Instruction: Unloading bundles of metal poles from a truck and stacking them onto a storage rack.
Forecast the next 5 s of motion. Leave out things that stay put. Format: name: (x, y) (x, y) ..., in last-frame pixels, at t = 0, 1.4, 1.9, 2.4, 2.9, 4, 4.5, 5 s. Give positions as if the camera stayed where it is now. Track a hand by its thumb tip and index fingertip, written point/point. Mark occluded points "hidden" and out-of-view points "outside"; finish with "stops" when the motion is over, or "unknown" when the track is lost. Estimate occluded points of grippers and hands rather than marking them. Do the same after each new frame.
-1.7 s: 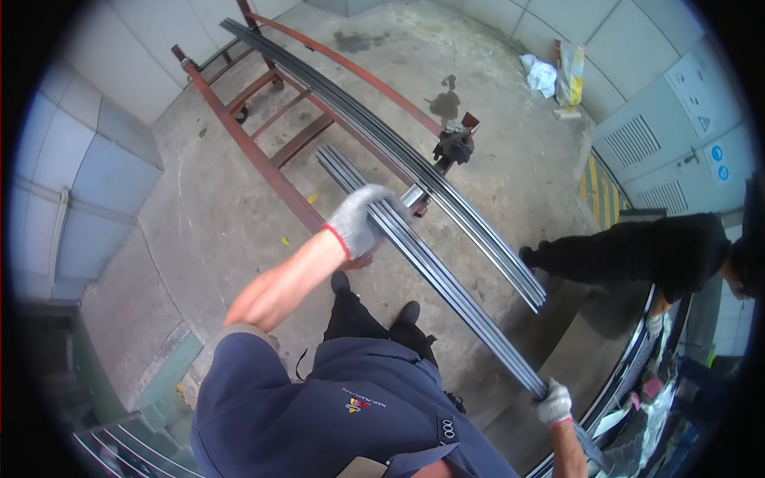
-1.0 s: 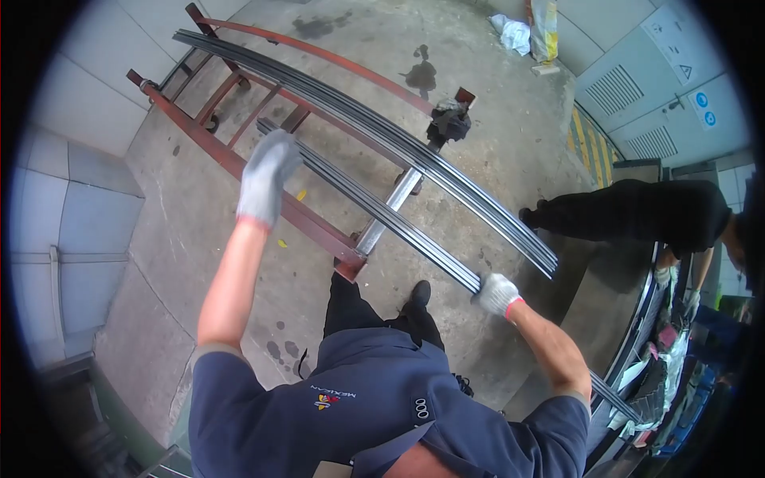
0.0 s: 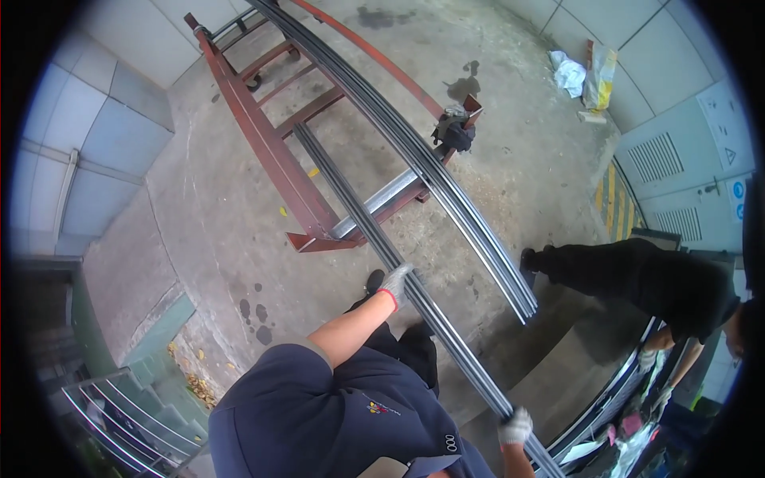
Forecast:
bundle of long metal poles: (428, 308) (404, 262) (362, 163) (332, 126) (341, 132) (341, 151) (359, 146) (400, 185)
left hand: (410, 264)/(415, 268) (387, 210)/(390, 220) (337, 100)/(344, 110) (310, 77)/(315, 82) (348, 122)/(354, 128) (357, 139)/(336, 151) (355, 116)/(337, 128) (360, 118)/(366, 128)
right hand: (505, 418)/(513, 412) (494, 414)/(503, 405) (453, 353)/(467, 342) (406, 253)/(427, 251) (375, 202)/(390, 205) (456, 338)/(468, 330) (456, 308)/(465, 302) (491, 327)/(506, 342)

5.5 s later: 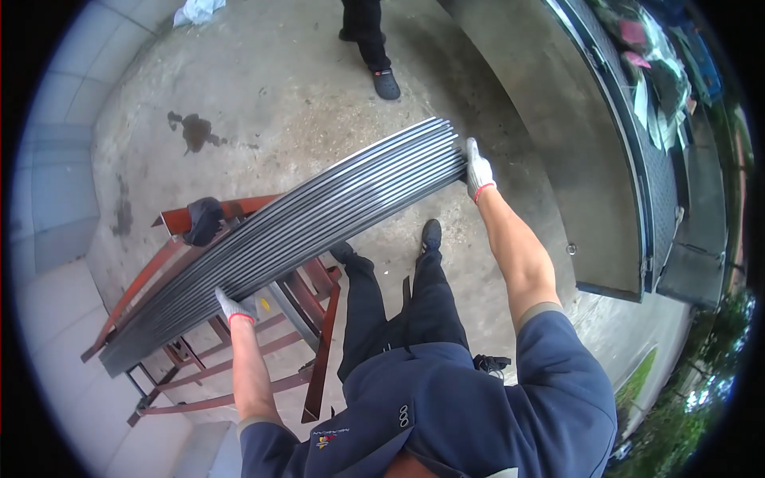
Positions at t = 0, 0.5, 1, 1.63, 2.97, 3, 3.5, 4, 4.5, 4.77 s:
bundle of long metal poles: (293, 259) (286, 243) hidden hidden hidden hidden hidden hidden hidden hidden
bundle of long metal poles: hidden hidden hidden hidden (706, 140) (706, 140) (706, 137) (709, 144) (718, 162) (708, 167)
left hand: (216, 286)/(227, 273) (217, 280)/(224, 280) (477, 107)/(466, 103) (643, 131)/(641, 122) (637, 129)/(640, 122) (637, 129)/(641, 122) (641, 128)/(647, 124) (639, 129)/(643, 124) (653, 142)/(639, 149) (654, 174)/(646, 175)
right hand: (472, 139)/(457, 152) (474, 178)/(470, 189) (607, 242)/(596, 241) (665, 204)/(656, 192) (664, 122)/(660, 119) (664, 123)/(660, 121) (677, 134)/(675, 134) (669, 138)/(669, 145) (649, 164)/(644, 168) (629, 173)/(622, 172)

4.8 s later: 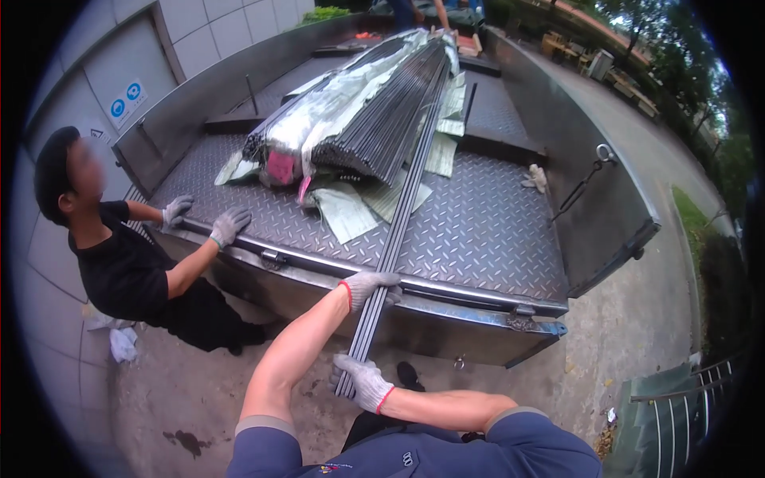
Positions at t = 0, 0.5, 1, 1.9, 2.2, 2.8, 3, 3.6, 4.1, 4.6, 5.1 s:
bundle of long metal poles: (411, 185) (420, 198) (306, 464) outside outside outside outside outside outside outside outside
left hand: (398, 274)/(398, 283) (390, 286)/(386, 289) outside/(313, 471) outside outside outside outside unknown
right hand: (336, 356)/(334, 359) (327, 371)/(323, 374) (365, 395)/(349, 374) (357, 388)/(340, 377) (329, 441)/(314, 429) outside (332, 465)/(320, 453) outside (345, 469)/(332, 454) outside outside

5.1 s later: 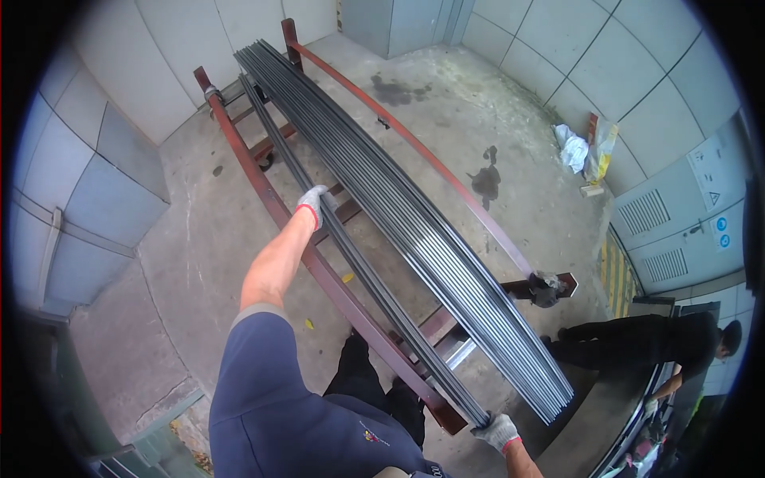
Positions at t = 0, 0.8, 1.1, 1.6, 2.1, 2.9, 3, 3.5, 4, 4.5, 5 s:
bundle of long metal poles: (349, 251) (351, 251) (379, 295) (413, 302) (455, 342) (524, 457) (524, 457) hidden hidden hidden hidden
left hand: (323, 186)/(329, 194) (340, 200)/(345, 207) (333, 200)/(337, 206) (341, 214)/(350, 221) (386, 221)/(395, 238) (575, 432)/(572, 428) (580, 443)/(577, 438) outside outside outside outside
right hand: (471, 432)/(482, 421) (470, 422)/(479, 408) (443, 378)/(449, 368) (484, 348)/(491, 345) (480, 444)/(477, 446) outside outside outside outside outside outside

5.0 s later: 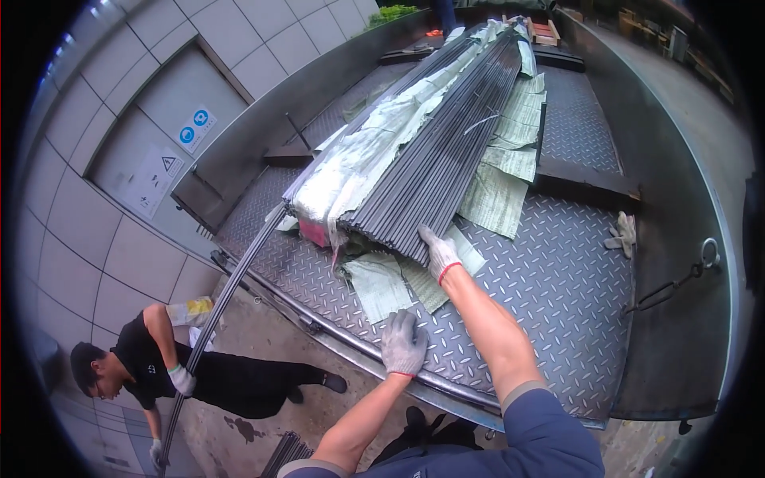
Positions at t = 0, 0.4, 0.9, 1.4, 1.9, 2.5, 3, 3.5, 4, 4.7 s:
bundle of long metal poles: (480, 149) (489, 146) (490, 147) (479, 165) (400, 270) (390, 294) (420, 292) (477, 281) (474, 285) (431, 279)
left hand: (422, 332)/(414, 318) (415, 332)/(408, 321) (419, 332)/(412, 320) (420, 330)/(414, 324) (419, 324)/(418, 313) (434, 350)/(439, 355) (428, 340)/(428, 350) (414, 347)/(420, 351) (411, 351)/(419, 352) (416, 348)/(436, 351)
right hand: (422, 227)/(428, 230) (453, 238)/(449, 242) (452, 226)/(449, 235) (443, 261)/(446, 270) (409, 354)/(411, 363) (376, 396)/(377, 399) (380, 402)/(400, 389) (489, 379)/(511, 350) (467, 394)/(478, 362) (474, 395)/(484, 363)

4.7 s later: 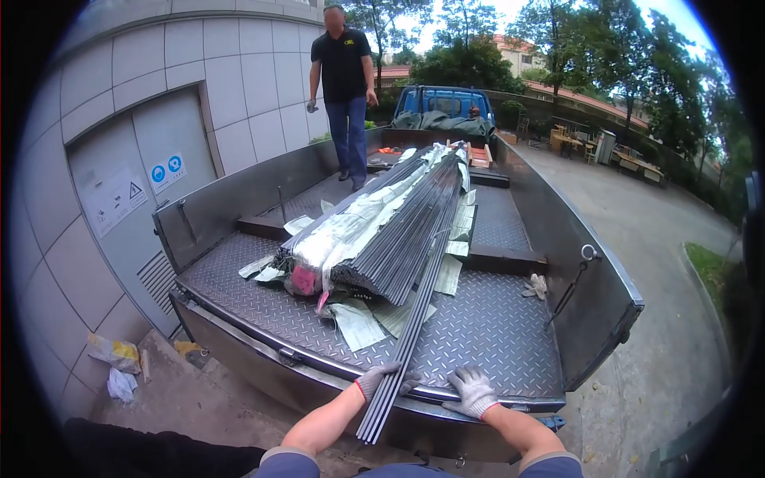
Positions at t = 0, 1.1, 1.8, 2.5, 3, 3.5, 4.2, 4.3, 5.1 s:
bundle of long metal poles: (429, 277) (416, 297) (417, 334) (430, 370) (418, 416) outside outside outside outside
left hand: (398, 363)/(412, 367) (397, 374)/(399, 378) outside outside outside unknown
right hand: (447, 404)/(451, 376) (447, 404)/(455, 374) (445, 402)/(451, 371) (408, 414)/(401, 408) (390, 472)/(383, 467) outside outside outside (394, 416)/(376, 410)

